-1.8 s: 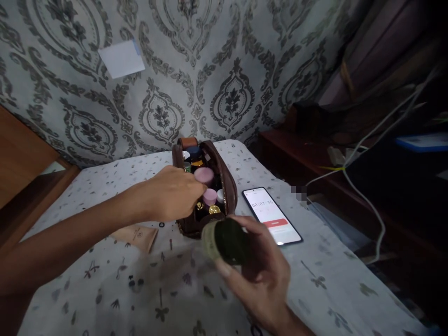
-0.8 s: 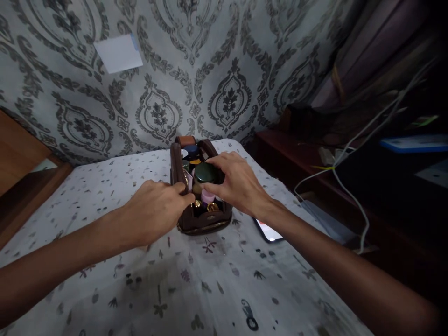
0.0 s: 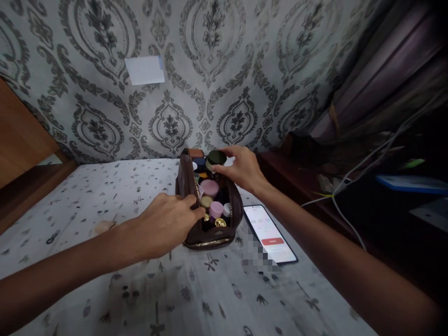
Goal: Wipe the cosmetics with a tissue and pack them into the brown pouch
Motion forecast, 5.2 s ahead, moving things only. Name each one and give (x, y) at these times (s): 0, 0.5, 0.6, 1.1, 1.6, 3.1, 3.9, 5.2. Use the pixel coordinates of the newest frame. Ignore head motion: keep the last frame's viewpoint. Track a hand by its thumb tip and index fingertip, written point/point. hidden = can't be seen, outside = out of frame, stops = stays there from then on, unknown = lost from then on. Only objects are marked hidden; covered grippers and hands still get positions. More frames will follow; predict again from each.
small jar with dark green lid: (216, 161) (207, 166) (206, 166) (207, 169) (206, 169) (203, 167) (213, 171) (209, 194)
right hand: (212, 164)/(215, 155) (203, 171)/(208, 166) (204, 172)/(208, 166) (205, 176)/(209, 167) (205, 177)/(209, 168) (200, 172)/(204, 165) (209, 177)/(209, 162) (208, 203)/(203, 190)

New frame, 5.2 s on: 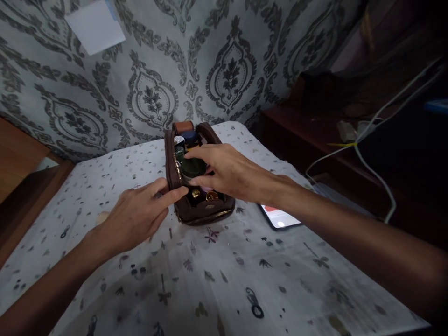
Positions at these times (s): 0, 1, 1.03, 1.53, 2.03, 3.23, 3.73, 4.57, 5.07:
small jar with dark green lid: (193, 169) (192, 168) (192, 168) (199, 169) (195, 171) hidden (194, 179) (190, 177) (190, 177)
folded white tissue: hidden hidden hidden (191, 167) (189, 165) hidden hidden (149, 167) (159, 168)
left hand: (163, 199)/(183, 188) (172, 188)/(187, 176) (174, 184)/(185, 171) (190, 182)/(183, 170) (188, 181)/(184, 167) unknown
right hand: (192, 180)/(185, 167) (192, 180)/(182, 161) (192, 180)/(182, 160) (199, 185)/(183, 142) (207, 186)/(190, 149) (206, 190)/(195, 169) (204, 188)/(188, 144) (202, 178)/(185, 169) (208, 147)/(208, 137)

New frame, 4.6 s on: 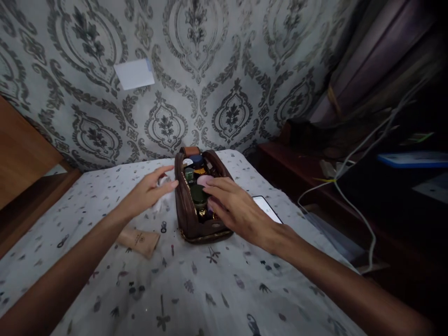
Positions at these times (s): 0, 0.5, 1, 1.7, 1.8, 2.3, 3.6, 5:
beige cosmetic tube: (137, 240) (137, 240) (137, 240) (117, 255) (114, 270) (75, 300) (99, 277) (81, 286)
folded white tissue: (165, 182) (172, 184) (136, 199) (132, 258) (125, 273) (81, 282) (99, 244) (136, 265)
left hand: (178, 180)/(177, 164) (189, 179)/(181, 162) (148, 197)/(151, 191) (128, 263)/(143, 249) (116, 273)/(140, 271) (84, 293)/(97, 275) (91, 243)/(97, 247) (129, 250)/(130, 253)
right hand: (212, 196)/(197, 188) (216, 171)/(215, 162) (214, 194)/(210, 187) (148, 237)/(142, 232) (139, 229)/(133, 223) (129, 249)/(127, 239) (129, 277)/(135, 269) (127, 280)/(135, 269)

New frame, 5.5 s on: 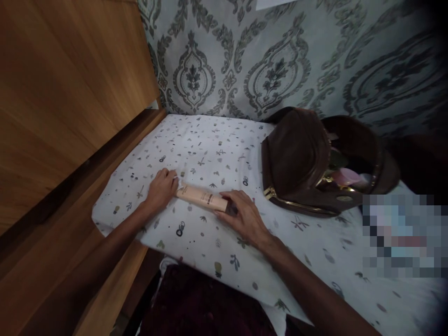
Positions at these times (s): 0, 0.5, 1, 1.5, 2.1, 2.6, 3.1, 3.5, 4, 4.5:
beige cosmetic tube: (202, 198) (194, 194) (204, 199) (207, 200) (199, 195) (200, 193) (201, 194) (196, 192) (209, 193) (218, 191)
folded white tissue: (176, 182) hidden hidden hidden (161, 169) (169, 140) (193, 166) (228, 203) hidden hidden
left hand: (176, 178)/(176, 178) (229, 190)/(222, 195) (192, 183)/(187, 188) (197, 181)/(189, 189) (165, 152)/(161, 160) (172, 131)/(170, 138) (177, 143)/(179, 141) (225, 196)/(227, 194) (195, 169)/(188, 179) (227, 181)/(224, 182)
right hand: (216, 209)/(218, 198) (219, 209)/(222, 204) (216, 212)/(218, 198) (222, 203)/(222, 186) (214, 210)/(207, 195) (214, 211)/(210, 194) (219, 213)/(214, 195) (220, 209)/(223, 200) (222, 207)/(228, 201) (233, 194)/(235, 195)

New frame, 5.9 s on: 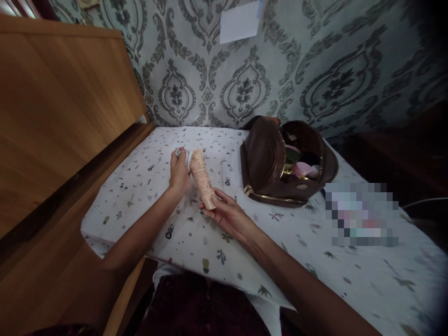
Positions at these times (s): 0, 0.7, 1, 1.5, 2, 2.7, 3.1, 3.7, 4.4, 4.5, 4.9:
beige cosmetic tube: (202, 179) (209, 177) (207, 180) (227, 178) (244, 174) (240, 187) (240, 187) (289, 169) (301, 224) (306, 219) (333, 159)
folded white tissue: (186, 159) (201, 169) (196, 159) (215, 180) (203, 192) (195, 193) (193, 197) (229, 193) (266, 173) (277, 180) (318, 139)
left hand: (183, 147)/(184, 148) (200, 155)/(205, 161) (194, 143)/(195, 152) (219, 169)/(222, 172) (214, 195)/(210, 182) (194, 177)/(205, 181) (198, 177)/(200, 193) (247, 186)/(232, 181) (293, 153)/(269, 161) (306, 160)/(282, 167) (365, 122)/(325, 134)
right hand: (210, 197)/(206, 190) (220, 190)/(214, 184) (215, 192)/(208, 191) (222, 187)/(217, 182) (223, 188)/(223, 182) (224, 188)/(222, 179) (224, 193)/(218, 180) (290, 163)/(263, 173) (322, 209)/(267, 219) (331, 199)/(269, 211) (371, 180)/(304, 172)

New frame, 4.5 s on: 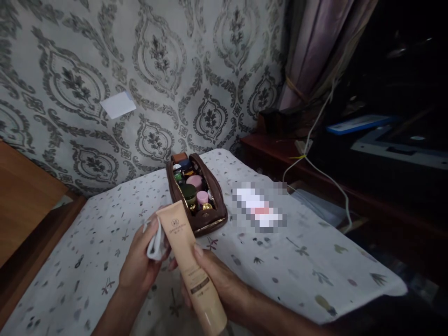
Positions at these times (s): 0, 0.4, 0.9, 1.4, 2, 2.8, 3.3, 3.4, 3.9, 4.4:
beige cosmetic tube: (190, 266) (181, 207) (194, 165) (193, 172) (193, 176) (191, 176) (189, 175) (189, 175) (198, 186) (196, 183)
folded white tissue: (157, 242) (160, 201) (174, 154) (176, 160) (183, 159) (180, 186) (175, 187) (175, 186) hidden hidden
left hand: (164, 217)/(169, 218) (173, 183)/(174, 187) (183, 147)/(180, 145) (183, 159)/(182, 160) (184, 164)/(186, 162) (183, 187)/(192, 192) (188, 202)/(202, 196) (189, 202)/(202, 197) (184, 176)/(196, 176) (184, 173)/(196, 173)
right hand: (193, 240)/(169, 271) (191, 224)/(179, 219) (197, 183)/(194, 167) (194, 188)/(192, 176) (195, 187)/(193, 183) (198, 188)/(197, 185) (200, 188)/(191, 183) stops

